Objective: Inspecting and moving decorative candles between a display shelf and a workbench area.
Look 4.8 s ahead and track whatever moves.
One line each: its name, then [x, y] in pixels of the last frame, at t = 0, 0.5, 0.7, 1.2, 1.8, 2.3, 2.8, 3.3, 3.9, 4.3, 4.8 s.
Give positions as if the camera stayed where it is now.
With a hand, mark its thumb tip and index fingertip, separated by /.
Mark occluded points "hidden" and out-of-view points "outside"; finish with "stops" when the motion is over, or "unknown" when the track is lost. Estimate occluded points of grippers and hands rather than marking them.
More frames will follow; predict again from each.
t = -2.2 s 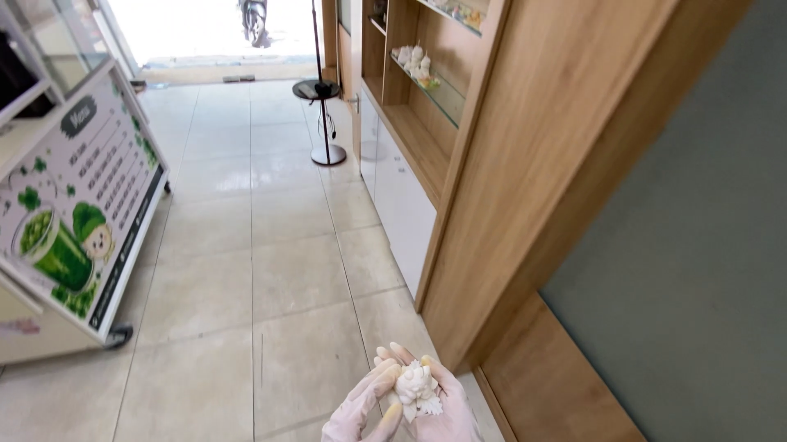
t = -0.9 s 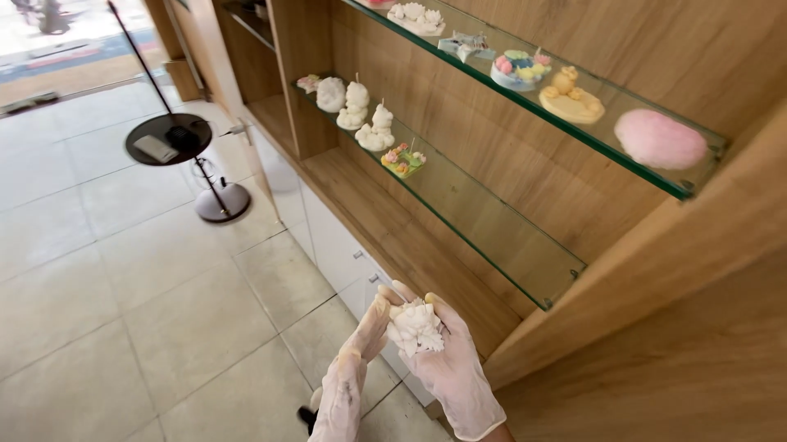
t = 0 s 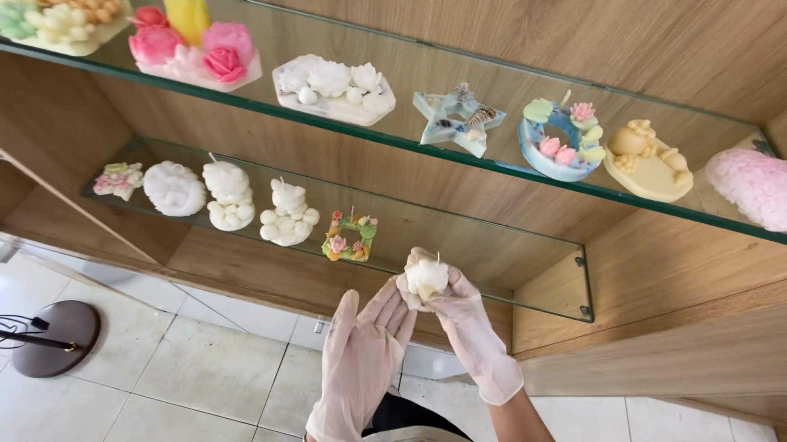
small white figurine candle: [424, 279] [412, 244] [405, 244] [402, 244] [402, 242] [404, 241] [404, 247] hidden hidden hidden hidden
left hand: [344, 295]/[403, 283] [352, 290]/[398, 279] [358, 304]/[400, 291] [361, 313]/[398, 298] [352, 330]/[386, 316] [331, 365]/[355, 353] [378, 356]/[410, 343] outside outside outside outside
right hand: [426, 294]/[424, 263] [413, 260]/[408, 232] [408, 265]/[400, 231] [405, 265]/[398, 233] [406, 258]/[400, 227] [411, 259]/[404, 224] [497, 273]/[500, 237] outside outside outside outside

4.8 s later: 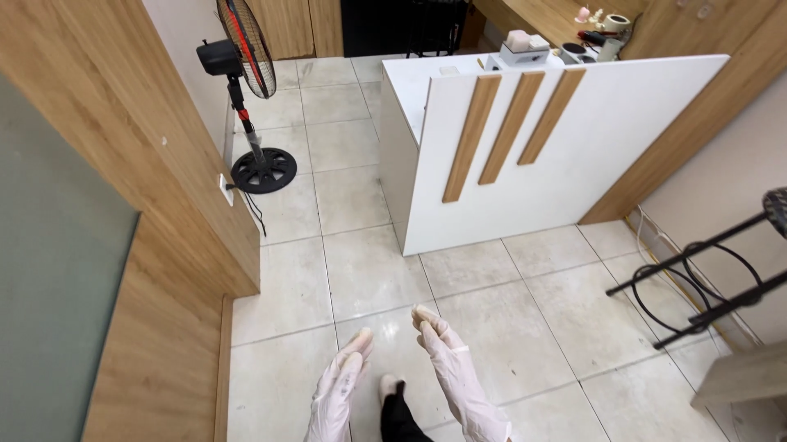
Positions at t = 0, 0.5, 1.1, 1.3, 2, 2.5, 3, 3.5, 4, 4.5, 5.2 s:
left hand: [350, 351]/[363, 334] [313, 165]/[348, 161] [288, 57]/[309, 66] [288, 45]/[304, 51] [342, 20]/[355, 32] outside/[393, 9] outside/[434, 11] outside/[482, 8] outside [581, 1]/[586, 1] [586, 9]/[587, 10]
right hand: [425, 325]/[417, 311] [391, 159]/[385, 159] [335, 63]/[340, 66] [334, 35]/[344, 42] outside outside outside outside outside outside/[576, 4] outside/[591, 0]

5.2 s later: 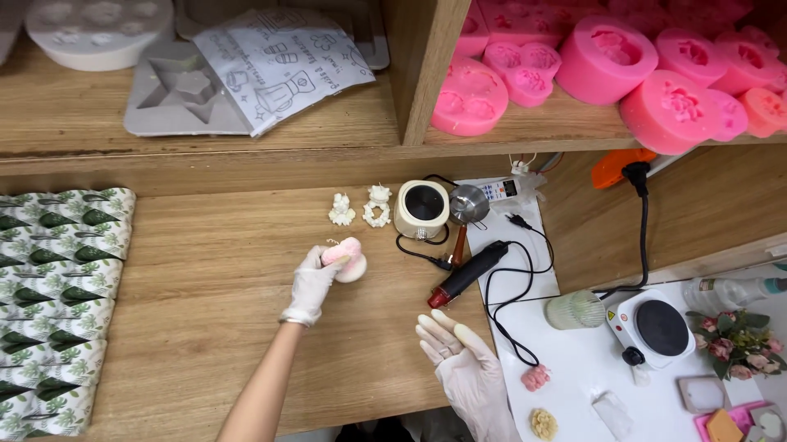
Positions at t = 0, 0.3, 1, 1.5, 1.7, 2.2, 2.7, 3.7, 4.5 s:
pink heart candle on white base: [346, 259] [366, 274] [430, 338] [456, 332] [458, 332] [427, 338] [409, 341] [395, 393] [495, 395]
left hand: [345, 262]/[339, 255] [355, 269]/[354, 266] [426, 349]/[408, 313] [467, 398]/[424, 333] [469, 397]/[410, 322] [374, 392]/[406, 294] [350, 350]/[394, 289] [329, 353]/[393, 299] outside/[447, 375]
right hand: [466, 330]/[438, 316] [440, 321]/[409, 306] [450, 300]/[404, 278] [484, 294]/[443, 265] [511, 309]/[462, 267] [523, 385]/[496, 304] [455, 411]/[479, 352] [447, 433]/[475, 369] [538, 377]/[481, 334]

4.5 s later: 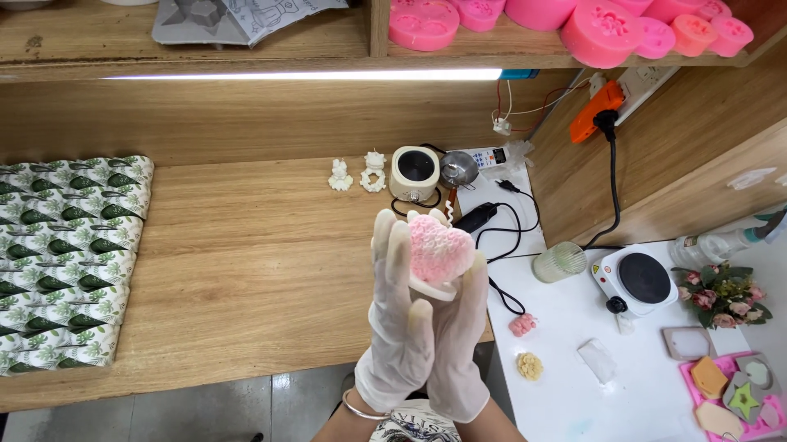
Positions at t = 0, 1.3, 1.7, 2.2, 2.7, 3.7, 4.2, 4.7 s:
pink heart candle on white base: [437, 255] [433, 274] [428, 293] [400, 245] [388, 243] [398, 283] [395, 281] [404, 287]
left hand: [418, 302]/[394, 230] [425, 324]/[379, 280] [440, 305]/[429, 275] [387, 237]/[397, 219] [354, 212]/[396, 201] [382, 248]/[396, 235] [375, 247]/[389, 234] [385, 255]/[397, 240]
right hand: [483, 261]/[441, 237] [441, 229]/[402, 203] [449, 239]/[405, 209] [448, 250]/[403, 233] [441, 277]/[412, 243] [417, 220]/[417, 229] [451, 238]/[454, 222] [416, 234]/[417, 232]

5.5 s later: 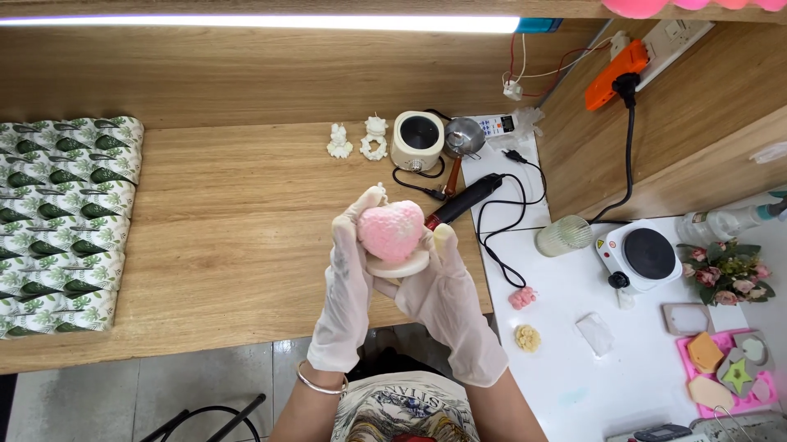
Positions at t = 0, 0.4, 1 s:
pink heart candle on white base: [393, 237] [411, 244] [432, 218]
left hand: [338, 223]/[371, 194] [345, 252]/[382, 227] [427, 266]/[388, 217]
right hand: [453, 229]/[393, 218] [441, 212]/[393, 208] [475, 199]/[434, 188]

